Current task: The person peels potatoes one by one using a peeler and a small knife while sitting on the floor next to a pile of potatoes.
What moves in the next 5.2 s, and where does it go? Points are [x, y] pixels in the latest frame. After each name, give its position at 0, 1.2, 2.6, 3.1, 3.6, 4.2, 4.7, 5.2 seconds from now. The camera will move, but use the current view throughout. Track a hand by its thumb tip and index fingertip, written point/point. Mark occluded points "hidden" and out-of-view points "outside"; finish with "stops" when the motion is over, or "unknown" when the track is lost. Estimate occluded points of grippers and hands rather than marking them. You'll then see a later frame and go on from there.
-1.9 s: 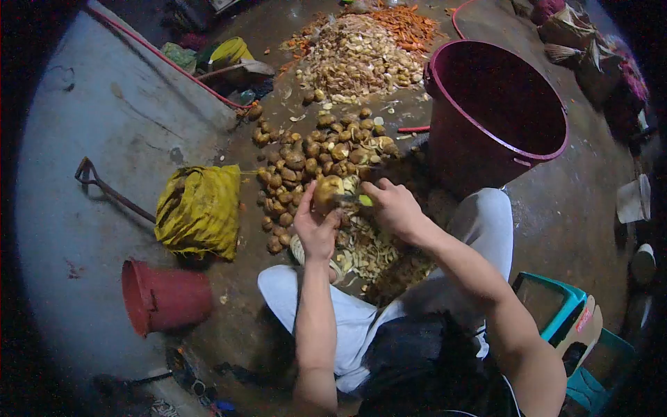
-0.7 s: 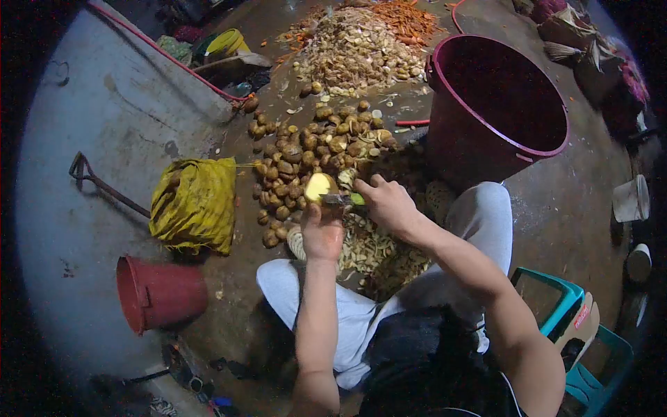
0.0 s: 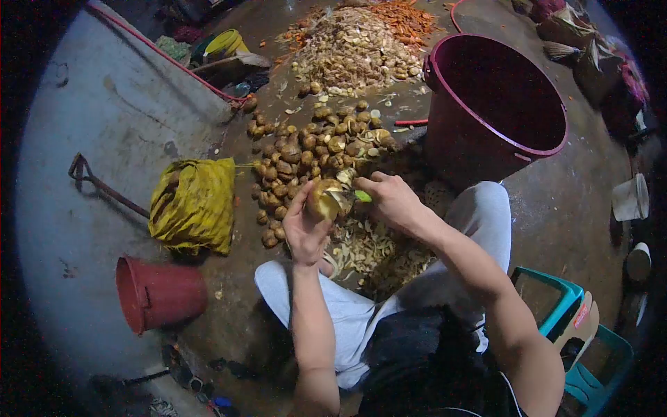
oval potato: [327, 200] [326, 193] [348, 221] [343, 209] [335, 212] [332, 218] [337, 210] [334, 207]
small knife with green handle: [354, 195] [343, 202] [386, 126] [380, 127] [397, 118] [397, 120] [386, 143] [393, 128]
left hand: [331, 219]/[310, 182] [335, 213]/[315, 184] [352, 243]/[343, 197] [340, 228]/[331, 188] [329, 233]/[325, 194] [323, 239]/[326, 197] [331, 228]/[323, 191] [330, 225]/[329, 187]
right hand: [370, 199]/[357, 185] [363, 204]/[350, 183] [375, 171]/[378, 142] [364, 179]/[368, 150] [374, 161]/[380, 135] [375, 165]/[384, 139] [365, 185]/[368, 152] [368, 177]/[372, 144]

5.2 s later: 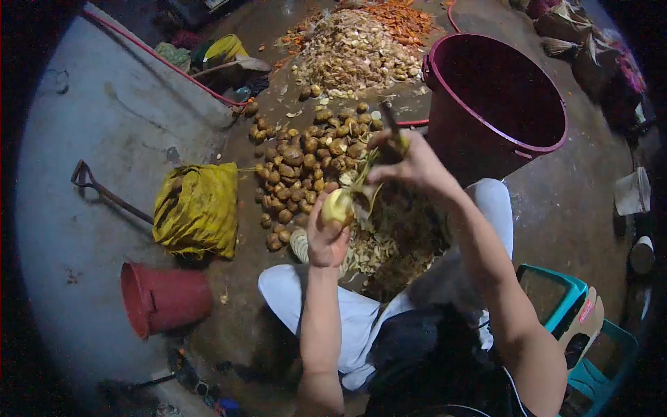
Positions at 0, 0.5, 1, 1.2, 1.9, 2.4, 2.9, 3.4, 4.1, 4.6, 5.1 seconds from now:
oval potato: [338, 208] [339, 206] [338, 208] [342, 209] [341, 215] [339, 208] [335, 208] [346, 203] [336, 193] [352, 201] [341, 210]
small knife with green handle: [394, 128] [401, 120] [397, 123] [387, 140] [394, 123] [389, 138] [401, 122] [394, 127] [385, 135] [345, 147] [360, 124]
yellow-green Y-shaped peeler: [364, 186] [364, 172] [360, 174] [354, 191] [365, 180] [353, 191] [363, 177] [362, 178] [366, 173] [357, 184] [365, 166]
left hand: [335, 226]/[333, 189] [334, 222]/[330, 193] [341, 229]/[334, 190] [343, 228]/[335, 186] [337, 235]/[334, 189] [333, 229]/[328, 189] [318, 227]/[327, 189] [334, 226]/[332, 191] [330, 196]/[329, 176] [356, 214]/[344, 185] [337, 223]/[332, 188]
right hand: [371, 178]/[374, 145] [372, 164]/[377, 133] [368, 164]/[374, 136] [364, 186]/[366, 155] [372, 171]/[379, 143] [364, 188]/[366, 155] [371, 169]/[377, 141] [368, 173]/[371, 144] [370, 147]/[373, 145] [357, 152]/[363, 141] [367, 135]/[373, 130]

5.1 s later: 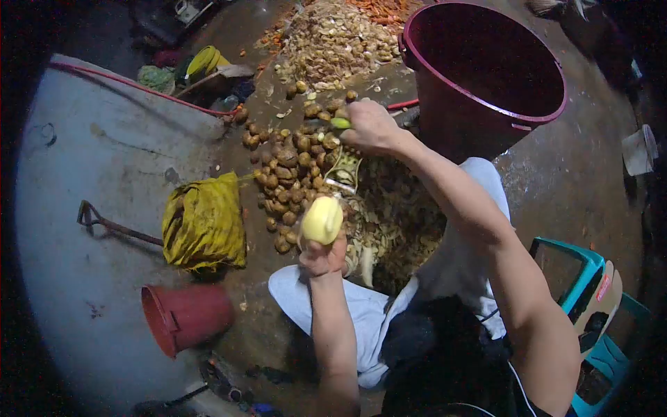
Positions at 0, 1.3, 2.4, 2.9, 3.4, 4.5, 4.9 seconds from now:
small knife with green handle: [331, 123] [340, 118] [317, 147] [343, 122] [338, 125] [343, 123] [328, 143]
yellow-green Y-shaped peeler: [345, 167] [348, 167] [335, 190] [350, 171] [348, 176] [346, 174] [336, 196]
left hand: [317, 236]/[311, 197] [305, 237]/[315, 196] [323, 236]/[318, 199] [306, 245]/[312, 197] [316, 245]/[318, 199] [301, 244]/[314, 200] [315, 239]/[310, 204]
right hand: [341, 134]/[348, 127] [343, 136]/[345, 121] [337, 156]/[347, 138] [341, 143]/[348, 130] [343, 139]/[352, 126] [339, 145]/[345, 132] [335, 161]/[340, 143]

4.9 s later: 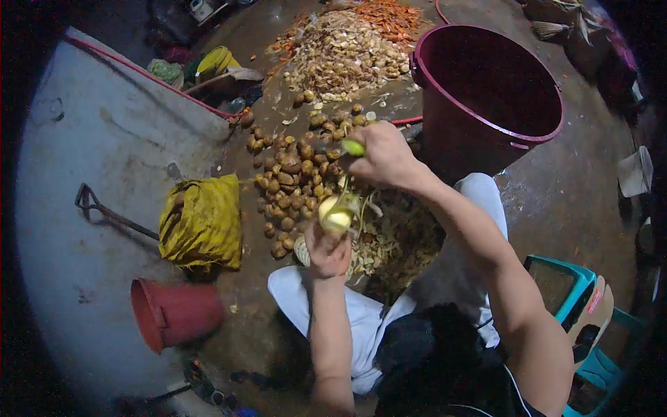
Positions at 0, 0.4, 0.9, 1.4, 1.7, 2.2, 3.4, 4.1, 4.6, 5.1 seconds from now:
oval potato: [335, 216] [331, 217] [323, 215] [345, 222] [346, 220] [350, 222] [335, 229] [343, 220] [332, 218] [366, 201]
small knife with green handle: [344, 148] [357, 132] [369, 124] [351, 138] [355, 133] [353, 146] [370, 130] [368, 133] [397, 118] [454, 89]
yellow-green Y-shaped peeler: [347, 198] [355, 184] [361, 177] [363, 189] [361, 183] [357, 199] [371, 184] [364, 183] [383, 168] [429, 134]
left hand: [325, 237]/[321, 204] [326, 238]/[324, 199] [302, 238]/[313, 196] [360, 236]/[338, 206] [351, 240]/[341, 205] [342, 242]/[342, 208] [336, 251]/[333, 207] [342, 236]/[334, 206] [302, 218]/[339, 202] [351, 192]/[368, 189]
right hand: [349, 165]/[354, 149] [353, 153]/[356, 137] [354, 143]/[362, 129] [353, 158]/[363, 142] [353, 154]/[361, 139] [357, 160]/[353, 143] [370, 144]/[381, 138] [366, 152]/[365, 137] [388, 126]/[399, 126] [439, 97]/[437, 105]

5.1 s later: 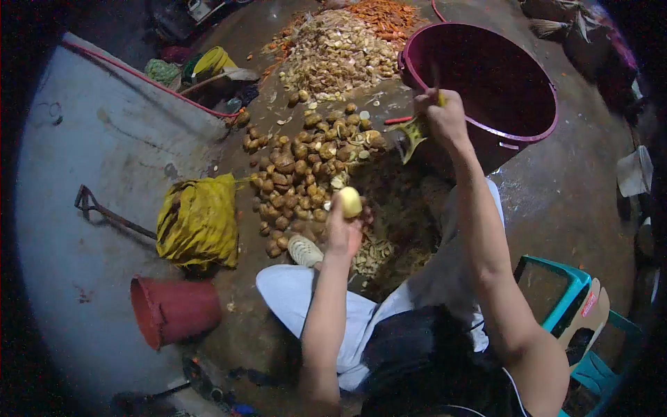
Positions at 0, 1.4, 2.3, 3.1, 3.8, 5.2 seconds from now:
large brown potato: hidden hidden [316, 144] [333, 154] [312, 198] [314, 196]
small knife with green handle: [438, 90] [530, 100] [532, 109] [401, 132] [353, 173] [336, 176]
yellow-green Y-shaped peeler: [412, 136] hidden [506, 159] [389, 172] [359, 220] hidden
left hand: [335, 194]/[352, 191] [334, 168]/[324, 161] [335, 149]/[321, 140] [343, 159]/[330, 147] [327, 201]/[299, 190] [293, 191]/[310, 189]
right hand: [421, 98]/[420, 106] [510, 107]/[513, 110] [512, 113]/[519, 108] [412, 133]/[410, 129] [366, 177]/[371, 178] [356, 177]/[360, 176]

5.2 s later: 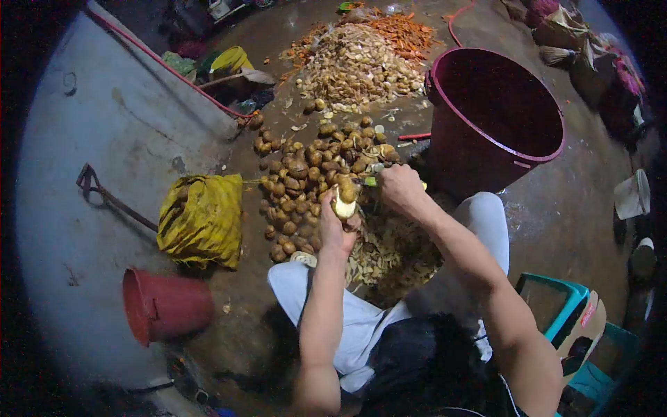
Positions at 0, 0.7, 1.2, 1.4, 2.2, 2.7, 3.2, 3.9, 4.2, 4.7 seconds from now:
large brown potato: [345, 197] [337, 194] [353, 208] [350, 205] [353, 203] [351, 201] [352, 197] [350, 204] [343, 198] [349, 205]
small knife with green handle: [365, 180] [366, 177] [362, 191] [359, 204] [366, 190] [362, 182] [354, 215] [360, 195] [357, 204] [361, 186]
left hand: [326, 190]/[342, 190] [348, 207]/[330, 179] [356, 229]/[348, 188] [355, 222]/[346, 187] [360, 225]/[351, 185] [357, 222]/[346, 184] [360, 220]/[346, 184] [358, 227]/[343, 185] [356, 219]/[332, 179] [351, 225]/[342, 183]
right hand: [385, 183]/[388, 183] [365, 192]/[383, 192] [362, 232]/[382, 206] [358, 226]/[380, 206] [358, 228]/[384, 204] [361, 229]/[385, 196] [357, 226]/[382, 208] [360, 234]/[385, 211] [357, 229]/[379, 202] [359, 234]/[378, 202]

